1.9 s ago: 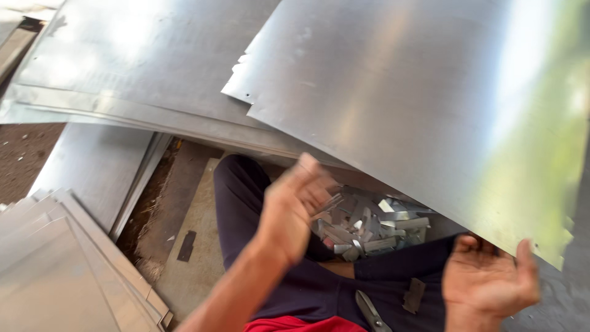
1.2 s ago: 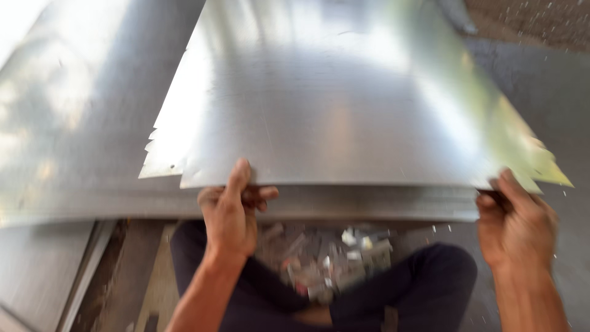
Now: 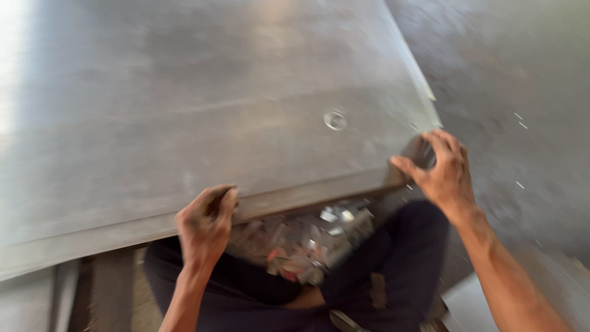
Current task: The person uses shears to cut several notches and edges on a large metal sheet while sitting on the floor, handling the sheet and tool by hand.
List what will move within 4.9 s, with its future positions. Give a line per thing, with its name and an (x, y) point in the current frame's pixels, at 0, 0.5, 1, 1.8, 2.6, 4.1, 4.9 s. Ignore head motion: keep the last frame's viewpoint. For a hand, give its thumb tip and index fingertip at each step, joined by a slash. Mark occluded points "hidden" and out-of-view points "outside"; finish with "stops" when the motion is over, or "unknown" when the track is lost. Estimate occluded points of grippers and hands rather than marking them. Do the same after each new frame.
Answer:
large metal sheet with round dimple and holes: (212, 106) (290, 142) (304, 171) (309, 196) (311, 199) (294, 248) (309, 240)
teal-handled metal shears: (350, 324) (350, 324) (350, 324) (350, 324) (350, 324) (389, 304) (422, 283)
small notched metal marking template: (378, 290) (378, 290) (464, 291) (462, 247) (467, 243) (448, 271) (448, 271)
left hand: (232, 195)/(233, 190) (364, 217)/(363, 178) (360, 229)/(399, 203) (379, 232)/(416, 211) (380, 235)/(417, 213) (313, 315)/(310, 304) (318, 283)/(321, 272)
right hand: (394, 167)/(422, 140) (413, 205)/(427, 180) (443, 287)/(457, 277) (457, 249)/(463, 241) (466, 243)/(471, 236) outside/(401, 327) (456, 331)/(442, 317)

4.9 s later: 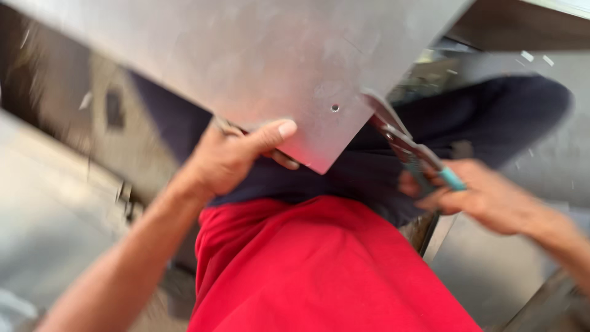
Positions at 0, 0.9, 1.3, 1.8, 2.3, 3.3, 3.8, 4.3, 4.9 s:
large metal sheet with round dimple and holes: (277, 55) (334, 56) (330, 58) (318, 45) outside outside (299, 36) (270, 51) (285, 53)
teal-handled metal shears: (410, 149) (378, 166) (384, 160) (399, 140) (423, 178) (398, 115) (406, 180) (383, 139) (381, 143)
left hand: (288, 124)/(293, 109) (405, 112)/(399, 104) (402, 116)/(398, 113) (399, 127)/(393, 129) (383, 84)/(381, 79) (464, 49)/(451, 62) (297, 119)/(292, 112) (289, 133)/(276, 99) (284, 160)/(279, 132)
right hand: (422, 203)/(408, 184) (363, 202)/(355, 194) (374, 188)/(362, 177) (373, 168)/(364, 170) (398, 215)/(391, 198) (369, 163)/(359, 145) (433, 226)/(398, 191) (411, 180)/(387, 160) (416, 186)/(403, 170)

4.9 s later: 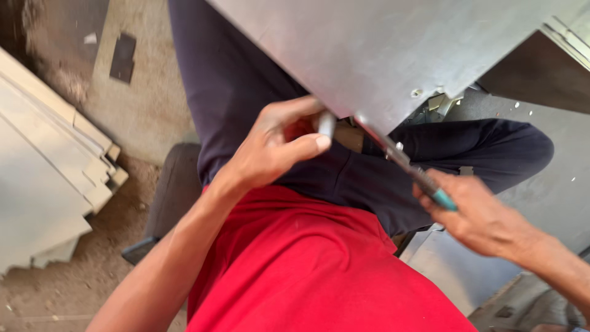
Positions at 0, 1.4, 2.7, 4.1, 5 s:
large metal sheet with round dimple and holes: (378, 46) (408, 27) (411, 20) (368, 8) (298, 37)
teal-handled metal shears: (404, 163) (416, 193) (425, 150) (467, 167) (407, 141)
left hand: (335, 151)/(337, 122) (322, 24)/(329, 24) (493, 104)/(491, 93) outside (334, 85)/(346, 83)
right hand: (433, 212)/(421, 194) (411, 227)/(401, 219) (404, 196)/(392, 181) (439, 214)/(429, 208) (422, 202)/(400, 175)

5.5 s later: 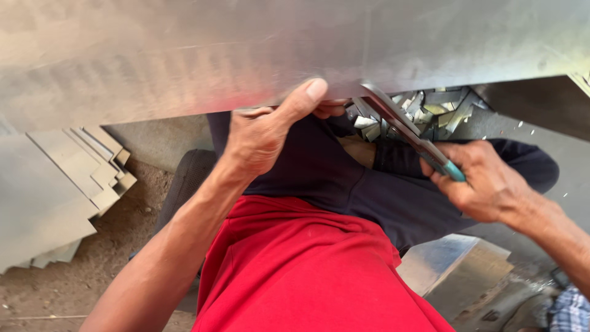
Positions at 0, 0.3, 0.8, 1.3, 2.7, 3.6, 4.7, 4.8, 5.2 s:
large metal sheet with round dimple and holes: (277, 51) (258, 42) (312, 30) (295, 32) (419, 9) (442, 0) (487, 32) (483, 35) (484, 40)
teal-handled metal shears: (408, 134) (423, 146) (446, 148) (410, 234) (546, 275) (546, 275) (418, 214) (402, 217) (456, 227)
small notched metal marking template: (482, 196) (482, 196) (482, 196) (482, 196) (503, 136) (536, 152) (465, 172) stops
left hand: (315, 91)/(328, 82) (383, 102)/(382, 92) (434, 109)/(431, 95) (473, 106)/(460, 95) (420, 147)/(397, 179) (428, 168)/(410, 189) (430, 119)/(418, 122) (460, 142)/(451, 143) (511, 154)/(495, 155)
right hand: (436, 179)/(427, 171) (390, 212)/(379, 189) (396, 195)/(393, 188) (407, 275)/(411, 273) (530, 151)/(536, 150) (588, 165)/outside (413, 266)/(434, 240) (402, 272)/(412, 256) (420, 262)/(407, 243)

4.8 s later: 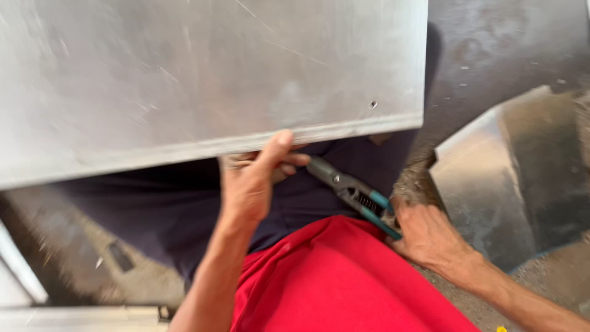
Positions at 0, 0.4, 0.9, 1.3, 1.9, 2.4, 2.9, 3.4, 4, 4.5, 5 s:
large metal sheet with round dimple and holes: (207, 74) (231, 59) (254, 60) (238, 73) (85, 117) (70, 133) (66, 137) (66, 137) (78, 107) (55, 110) (75, 102)
teal-handled metal shears: (352, 192) (396, 167) (381, 145) (375, 182) (319, 206) (210, 207) (184, 206) (190, 198) (151, 189) (199, 174) (244, 171)
left hand: (283, 136)/(286, 136) (347, 94)/(351, 97) (354, 99)/(357, 100) (362, 109)/(365, 119) (119, 206)/(127, 192) (122, 206)/(131, 198) (116, 206)/(127, 198) (117, 207)/(132, 204) (140, 203)/(155, 200) (91, 204)/(61, 205) (141, 175)/(162, 181)
right hand: (402, 231)/(402, 209) (394, 219)/(378, 207) (385, 199)/(373, 197) (374, 217)/(369, 221) (369, 239)/(350, 229) (288, 234)/(269, 207) (266, 233)/(246, 200) (265, 215)/(261, 212) (239, 204)/(240, 196) (283, 191)/(281, 188) (317, 174)/(301, 165)

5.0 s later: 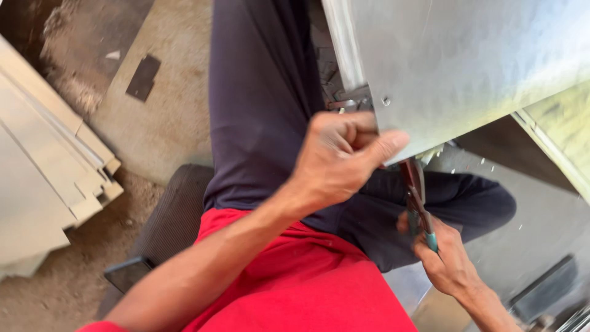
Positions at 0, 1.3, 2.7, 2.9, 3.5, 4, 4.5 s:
large metal sheet with round dimple and holes: (447, 60) (438, 85) (454, 122) (460, 110) (392, 72) (382, 73) (378, 81)
teal-handled metal shears: (417, 203) (433, 227) (442, 229) (425, 229) (430, 181) (442, 160) (391, 175)
left hand: (387, 136)/(377, 150) (461, 175)/(456, 175) (486, 207)/(481, 206) (452, 178)/(444, 166) (368, 136)/(369, 125) (368, 120)/(376, 115) (377, 129)/(375, 121)
right hand: (422, 244)/(409, 224) (404, 278)/(389, 240) (405, 250)/(400, 243) (428, 264)/(435, 251) (443, 236)/(419, 205) (462, 207)/(448, 189) (371, 238)/(361, 214)

